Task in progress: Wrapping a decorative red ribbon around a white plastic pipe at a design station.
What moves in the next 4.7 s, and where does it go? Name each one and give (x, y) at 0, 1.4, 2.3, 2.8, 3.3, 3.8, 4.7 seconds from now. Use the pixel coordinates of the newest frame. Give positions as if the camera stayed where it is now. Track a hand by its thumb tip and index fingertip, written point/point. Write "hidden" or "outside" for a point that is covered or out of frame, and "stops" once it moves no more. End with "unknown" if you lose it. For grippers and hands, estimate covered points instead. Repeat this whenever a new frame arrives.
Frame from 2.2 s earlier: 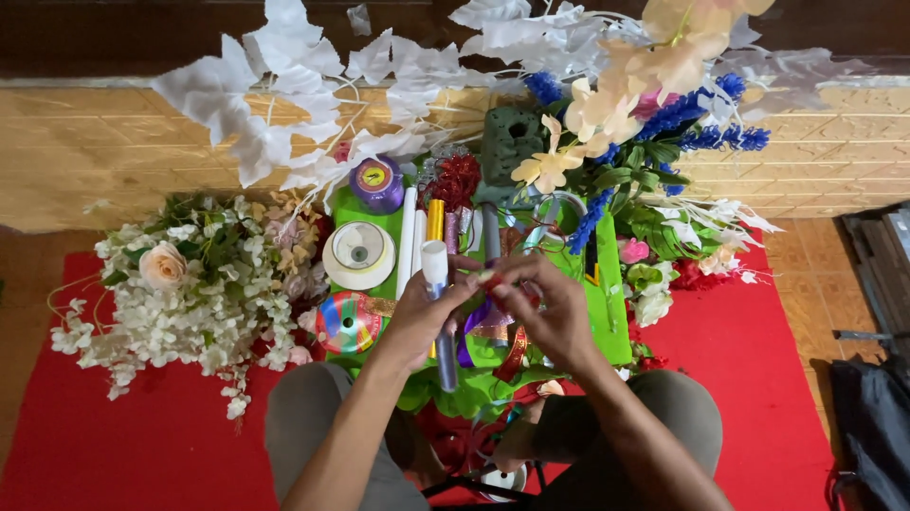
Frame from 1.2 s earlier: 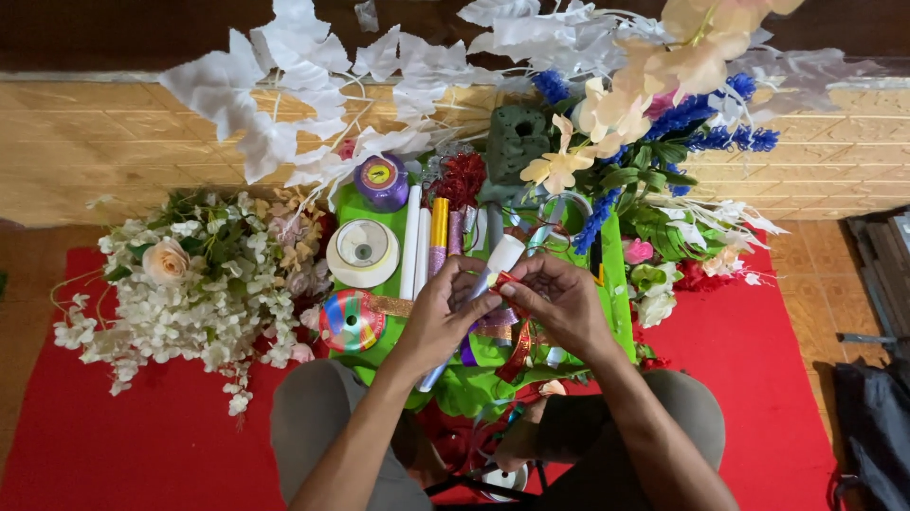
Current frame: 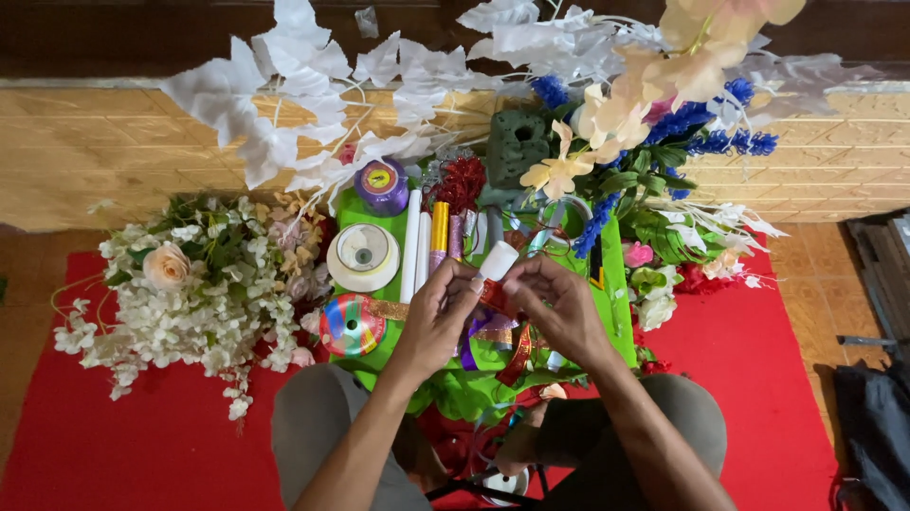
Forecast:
white pipe with light blue wrapping: (469, 298) (475, 305) (472, 326) (467, 336) (458, 338) (455, 329) (454, 328)
red ribbon with gold print: (498, 299) (499, 308) (498, 319) (502, 330) (499, 331) (488, 303) (484, 298)
left hand: (481, 284)/(487, 283) (486, 292)/(491, 295) (486, 311)/(488, 310) (503, 330)/(495, 325) (496, 332)/(488, 323) (481, 315)/(479, 306) (476, 312)/(471, 288)
right hand: (503, 287)/(504, 282) (490, 301)/(498, 302) (498, 315)/(509, 318) (523, 325)/(503, 314) (508, 344)/(492, 316) (503, 320)/(500, 290) (493, 323)/(489, 299)

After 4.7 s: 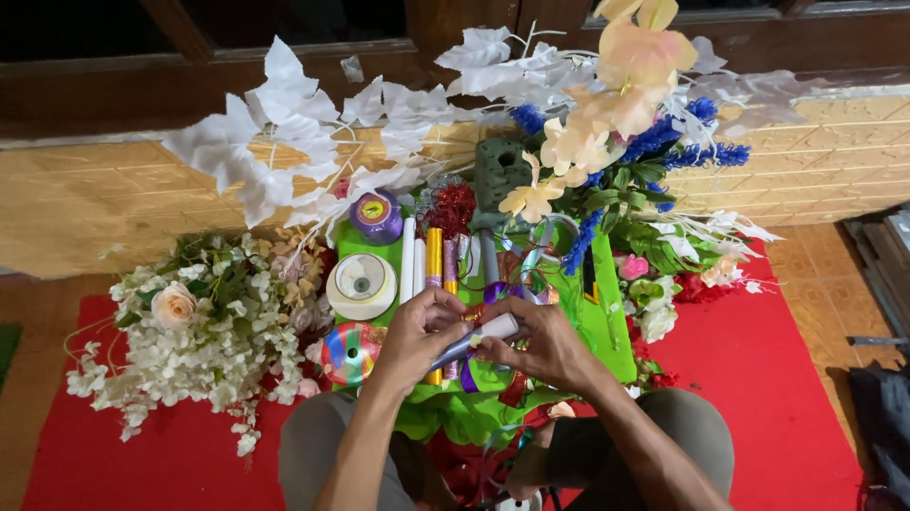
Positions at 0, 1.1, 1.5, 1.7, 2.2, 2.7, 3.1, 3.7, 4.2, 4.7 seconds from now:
white pipe with light blue wrapping: (449, 352) (446, 346) (451, 347) (453, 349) (463, 352) (471, 377) (473, 364) (468, 345) (459, 345) (461, 354)
red ribbon with gold print: (476, 321) (478, 318) (483, 319) (485, 321) (492, 332) (494, 333) (497, 332) (495, 324) stops
left hand: (470, 335)/(464, 311) (480, 324)/(465, 332) (481, 331)/(472, 341) (484, 333)/(476, 341) (492, 346)/(463, 333) (482, 340)/(471, 324) (486, 332)/(483, 324) (491, 341)/(487, 312) (480, 333)/(470, 301) (479, 331)/(471, 302)
right hand: (487, 345)/(482, 321) (494, 333)/(496, 320) (499, 327)/(500, 316) (502, 326)/(499, 320) (544, 285)/(504, 304) (506, 344)/(488, 307) (498, 337)/(488, 320) (496, 328)/(487, 311) (504, 330)/(504, 331) (505, 327)/(505, 331)

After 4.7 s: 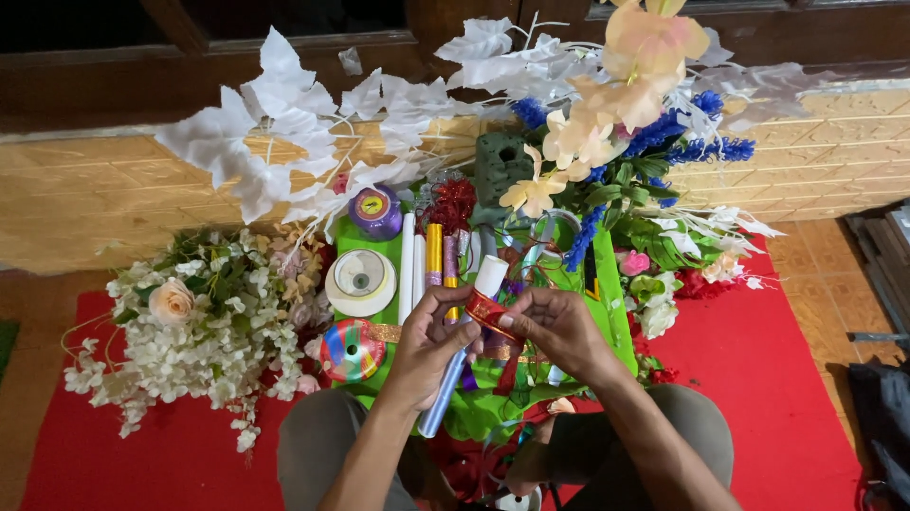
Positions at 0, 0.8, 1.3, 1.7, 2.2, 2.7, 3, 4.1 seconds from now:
left hand: (479, 326)/(471, 296) (473, 325)/(466, 302) (475, 326)/(471, 306) (471, 328)/(469, 311) (472, 313)/(467, 321) stops

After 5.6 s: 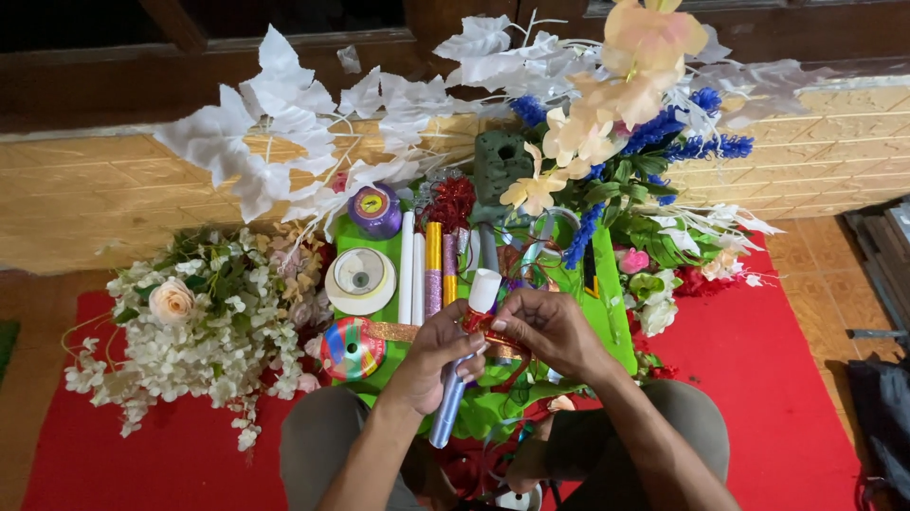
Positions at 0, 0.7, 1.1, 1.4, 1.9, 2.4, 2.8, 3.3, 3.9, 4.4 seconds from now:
white pipe with light blue wrapping: (464, 356) (462, 358) (466, 357) (467, 353) (467, 347) (464, 347) (463, 348) (463, 350) (467, 333) (462, 334)
red ribbon with gold print: (488, 328) (489, 326) (488, 322) (489, 320) (488, 315) (485, 313) (483, 312) (483, 314) (486, 303) (484, 301)
left hand: (485, 336)/(474, 312) (482, 329)/(473, 320) (480, 327)/(478, 321) (486, 321)/(484, 318) (472, 313)/(489, 304) (476, 315)/(484, 307) (474, 312)/(473, 301) (469, 312)/(474, 303) (486, 327)/(482, 303) (476, 322)/(476, 296)
right hand: (493, 324)/(494, 332) (497, 318)/(500, 327) (497, 312)/(500, 320) (495, 310)/(496, 319) (491, 307)/(493, 318) (490, 307)/(493, 316) (493, 311)/(495, 314) (492, 313)/(492, 307) (495, 306)/(497, 294) (496, 314)/(494, 312)

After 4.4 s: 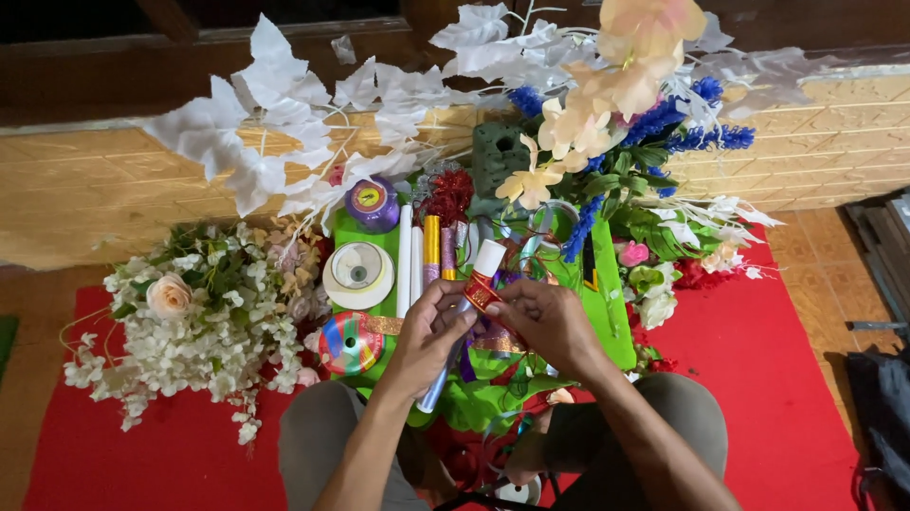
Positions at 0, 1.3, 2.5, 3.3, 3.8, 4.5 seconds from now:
right hand: (493, 308)/(492, 305) (490, 313)/(498, 331) (489, 314)/(497, 330) stops

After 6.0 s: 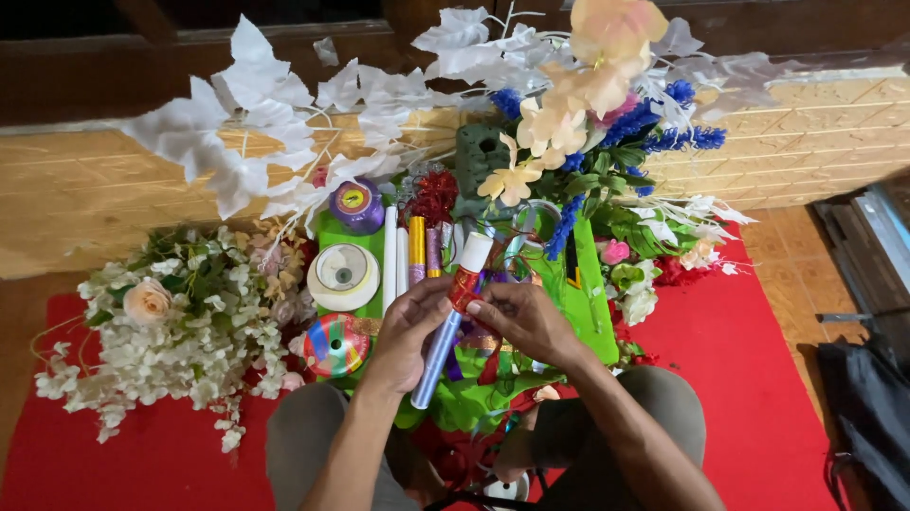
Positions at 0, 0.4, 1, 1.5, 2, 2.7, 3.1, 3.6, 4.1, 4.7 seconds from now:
white pipe with light blue wrapping: (451, 321) (450, 322) (454, 317) (448, 316) (448, 316) (447, 319) (454, 321) (457, 318) (457, 301) (446, 293)
left hand: (451, 303)/(452, 280) (465, 318)/(453, 291) (459, 308)/(456, 284) (464, 317)/(449, 279) (463, 315)/(449, 278) (452, 313)/(450, 285) (459, 316)/(461, 288) (455, 312)/(459, 292) (471, 319)/(467, 282) (453, 305)/(446, 280)
right hand: (470, 308)/(478, 325) (469, 310)/(479, 327) (467, 308)/(477, 324) (467, 310)/(475, 332) (475, 323)/(486, 339) (474, 312)/(485, 329) (473, 308)/(478, 319) (474, 312)/(485, 312) (477, 296)/(482, 293) (478, 301)/(485, 320)

